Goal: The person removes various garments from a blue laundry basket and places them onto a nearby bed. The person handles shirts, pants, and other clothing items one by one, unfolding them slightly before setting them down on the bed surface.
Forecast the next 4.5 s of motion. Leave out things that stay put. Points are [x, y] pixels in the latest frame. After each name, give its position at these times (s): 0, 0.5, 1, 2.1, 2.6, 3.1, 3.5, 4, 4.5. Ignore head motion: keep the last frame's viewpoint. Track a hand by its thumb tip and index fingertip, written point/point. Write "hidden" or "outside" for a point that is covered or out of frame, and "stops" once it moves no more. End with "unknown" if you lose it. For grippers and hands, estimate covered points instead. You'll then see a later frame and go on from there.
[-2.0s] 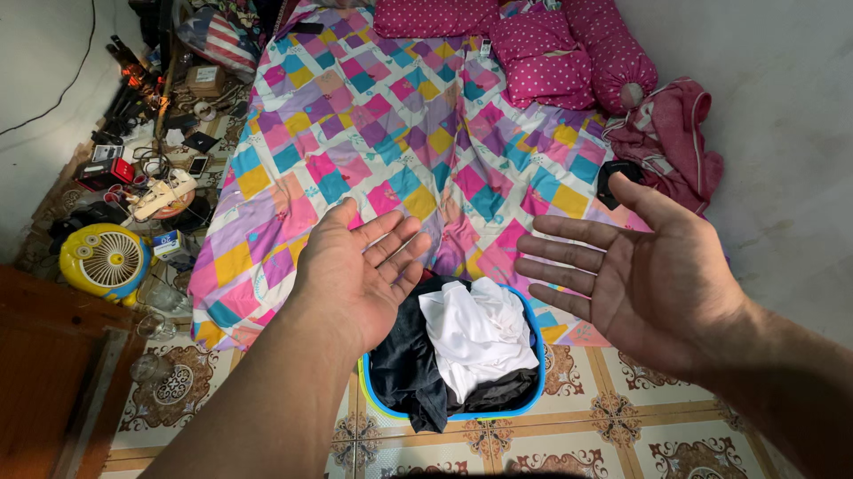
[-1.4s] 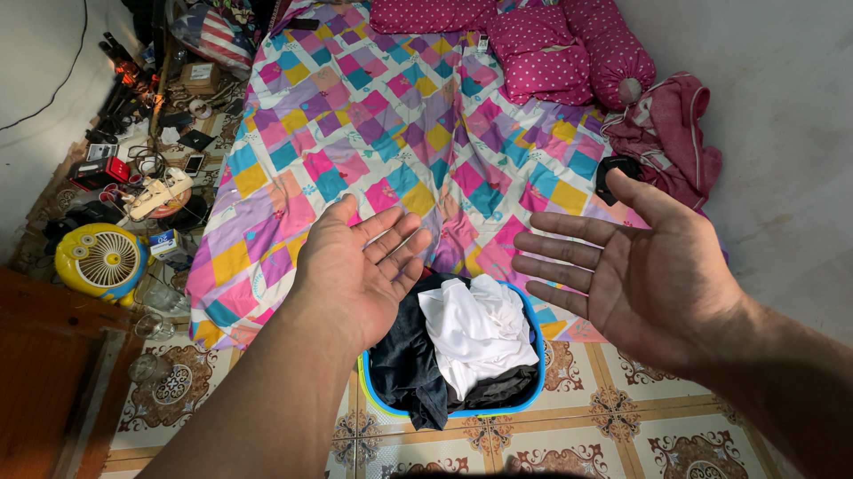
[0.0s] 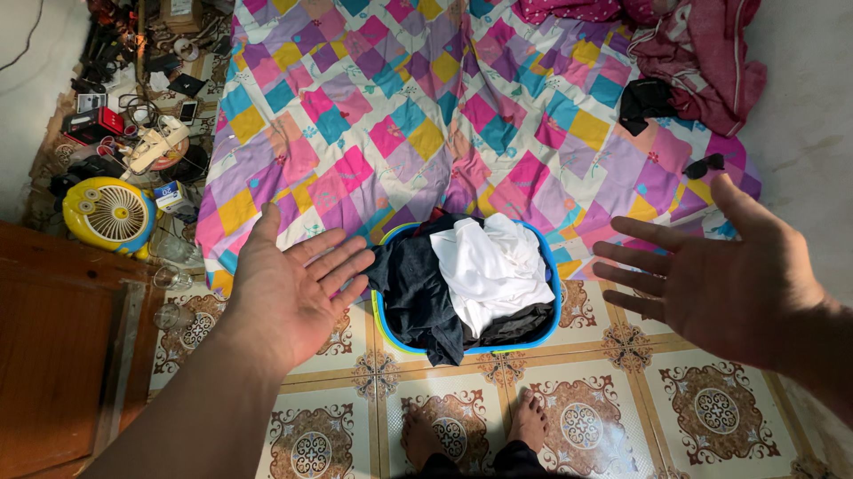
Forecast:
white garment: [490, 270] [490, 270] [490, 270] [490, 270] [490, 270] [490, 270] [465, 262] [515, 209] [504, 270]
left hand: [269, 201]/[343, 236] [269, 194]/[348, 232] [303, 206]/[356, 249] [413, 248]/[426, 270] [443, 266]/[451, 285] [460, 271]/[462, 281] [469, 285]/[466, 288] [519, 227]/[536, 236] [487, 222]/[467, 234]
right hand: [722, 169]/[611, 227] [691, 169]/[581, 227] [551, 221]/[533, 255] [568, 243]/[560, 281] [554, 238]/[545, 278] [517, 254]/[513, 288] [519, 270]/[522, 297] [538, 246]/[519, 262] [530, 220]/[494, 239]

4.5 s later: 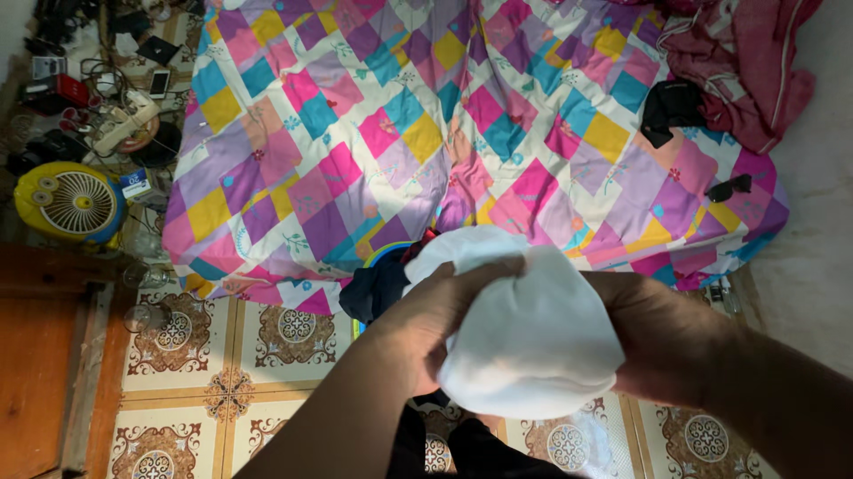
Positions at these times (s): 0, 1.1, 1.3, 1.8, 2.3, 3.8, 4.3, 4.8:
white garment: [520, 326] [554, 232] [510, 236] [356, 164] [353, 134] [348, 166] stops
dark slate-gray shirt: [377, 289] [377, 289] [377, 289] [377, 289] [377, 289] [377, 289] [432, 265] [435, 252]
left hand: [502, 270]/[478, 280] [548, 237]/[556, 233] [502, 235]/[495, 207] [344, 152]/[345, 128] [330, 110]/[348, 89] [448, 334]/[442, 335] [451, 329]/[438, 341] [498, 323]/[508, 320]
right hand: [559, 285]/[510, 297] [597, 247]/[598, 250] [574, 241]/[569, 238] [487, 181]/[473, 200] [464, 121]/[452, 159] [503, 306]/[493, 334] [515, 303]/[511, 330] [522, 289]/[493, 313]

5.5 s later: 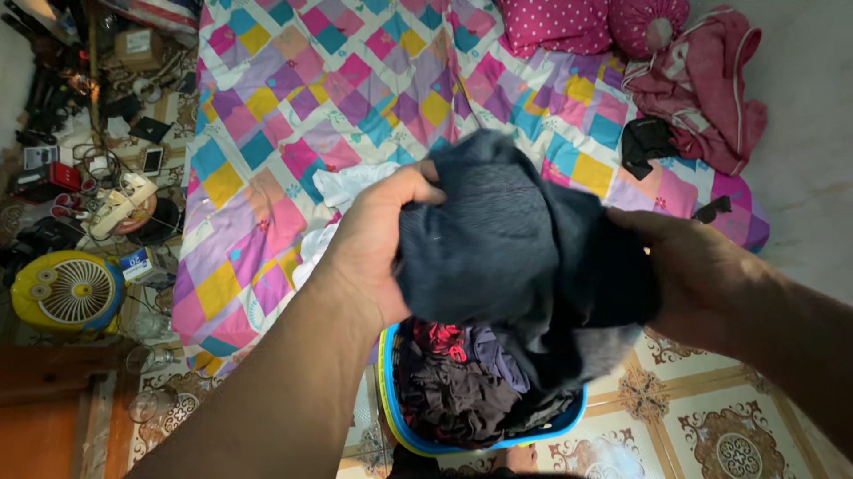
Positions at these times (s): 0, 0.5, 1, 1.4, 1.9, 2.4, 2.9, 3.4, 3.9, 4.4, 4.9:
dark slate-gray shirt: [513, 246] [488, 216] [520, 309] [425, 288] [314, 215] [337, 203] [360, 214] stops
red and black patterned garment: [443, 339] [443, 339] [443, 339] [443, 339] [443, 339] [443, 339] [443, 339] [443, 339] [456, 302] [497, 339] [546, 344]
left hand: [431, 193]/[456, 174] [323, 146]/[352, 143] [542, 352]/[487, 269] [407, 266]/[394, 248] [292, 181]/[276, 169] [295, 160]/[294, 168] [406, 332]/[397, 351] [477, 377]/[473, 375] [460, 370]/[457, 360] [509, 362]/[506, 361] [502, 329]/[498, 330]
right hand: [611, 219]/[572, 230] [631, 172]/[584, 167] [538, 279]/[513, 297] [549, 265]/[514, 290] [554, 295]/[537, 312] [521, 291]/[512, 316] [565, 377]/[566, 393] [544, 422]/[542, 432] [552, 418]/[556, 428] [543, 425]/[550, 389] [608, 326]/[560, 306]

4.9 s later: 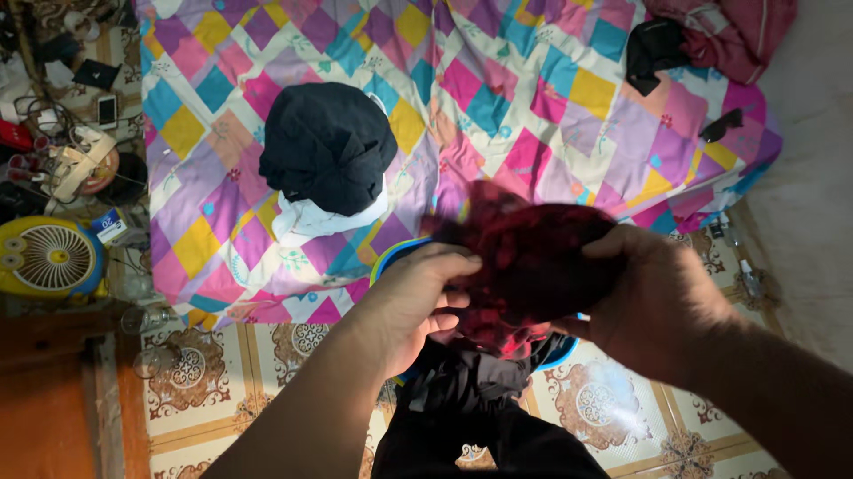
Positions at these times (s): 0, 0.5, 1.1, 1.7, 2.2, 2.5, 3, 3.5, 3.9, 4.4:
red and black patterned garment: [526, 266] [544, 272] [513, 332] [432, 163] stops
brownish-black pants: [467, 377] [467, 377] [467, 377] [467, 377] [467, 377] [476, 348] [518, 356] [562, 258] [546, 217] [558, 292]
left hand: [479, 255]/[477, 257] [496, 229]/[506, 200] [507, 339]/[495, 311] [436, 220]/[431, 223] [473, 367]/[469, 367] [479, 378]/[486, 366] [524, 337]/[521, 340] [491, 291]/[486, 239] [511, 236]/[496, 210] [540, 175]/[532, 201]
right hand: [592, 241]/[542, 226] [579, 221]/[530, 227] [534, 307]/[524, 300] [558, 275]/[546, 296] [543, 322]/[542, 340] [542, 333]/[543, 352] [551, 347]/[559, 351] [588, 228]/[551, 227] [638, 187]/[607, 186] [618, 234]/[561, 225]

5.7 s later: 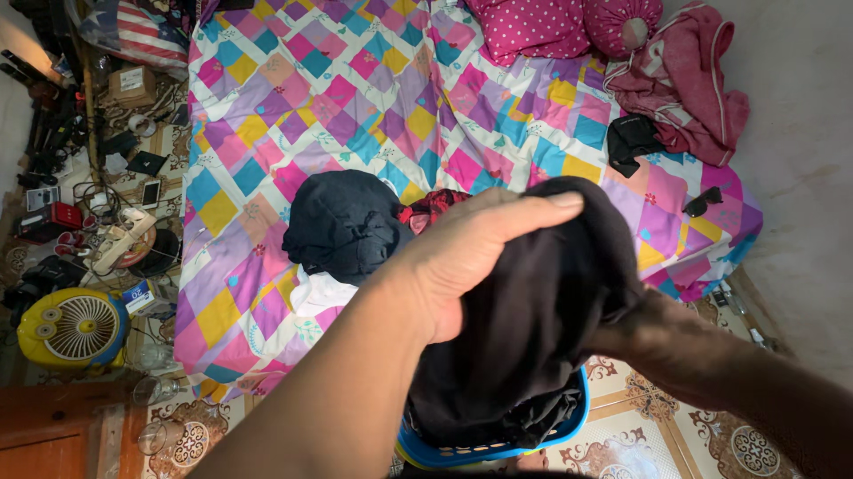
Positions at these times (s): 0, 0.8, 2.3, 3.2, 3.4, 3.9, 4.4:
brownish-black pants: [533, 306] [521, 246] [517, 269] [506, 271] [489, 276] [472, 299] [411, 178]
left hand: [564, 197]/[557, 222] [456, 224]/[476, 215] [472, 248]/[496, 241] [426, 240]/[472, 268] [432, 255]/[462, 251] [395, 270]/[421, 278] [393, 184]/[389, 201]
right hand: [583, 348]/[554, 307] [596, 252]/[553, 253] [626, 213]/[550, 230] [613, 243]/[565, 240] [592, 267]/[552, 267] [582, 294]/[557, 298] [566, 318]/[544, 339]

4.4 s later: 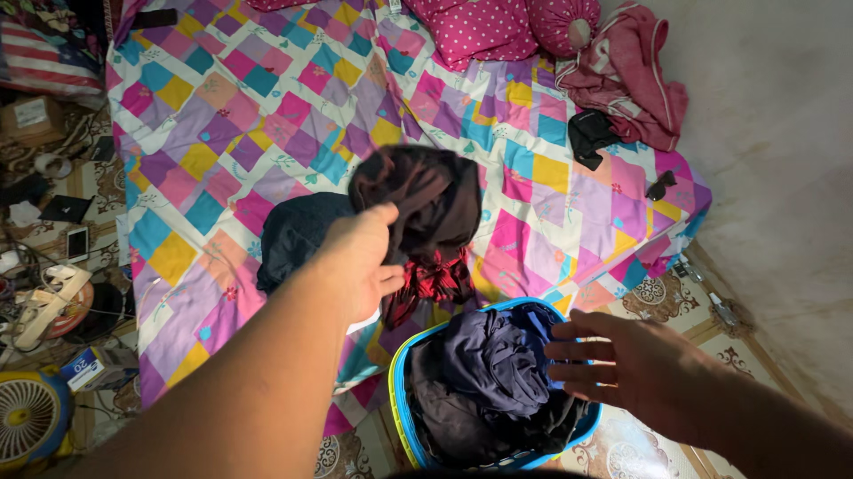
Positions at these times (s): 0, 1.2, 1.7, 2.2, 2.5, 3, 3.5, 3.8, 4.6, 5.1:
brownish-black pants: [417, 202] [446, 238] [446, 238] [446, 238] [446, 238] [446, 238] [446, 238] [446, 238] [446, 238] hidden
navy satin garment: [496, 357] [496, 357] [494, 331] [609, 394] [666, 372] [649, 340] [632, 349] [689, 389] [678, 368] [684, 380]
left hand: [388, 206]/[379, 222] [490, 389]/[489, 403] [499, 352]/[491, 355] [568, 377]/[588, 381] [529, 434]/[498, 335] [491, 322]/[508, 297] [495, 302]/[508, 276] [562, 298]/[591, 289] [536, 306]/[558, 298] [556, 309]/[569, 301]
right hand: [582, 320]/[560, 341] [555, 405]/[557, 427] [544, 397]/[550, 415] [573, 358]/[565, 361] [610, 327]/[574, 326] [645, 282]/[607, 273] [622, 310]/[598, 305] [586, 365]/[566, 340] [663, 276]/[596, 286] [645, 306]/[597, 316]

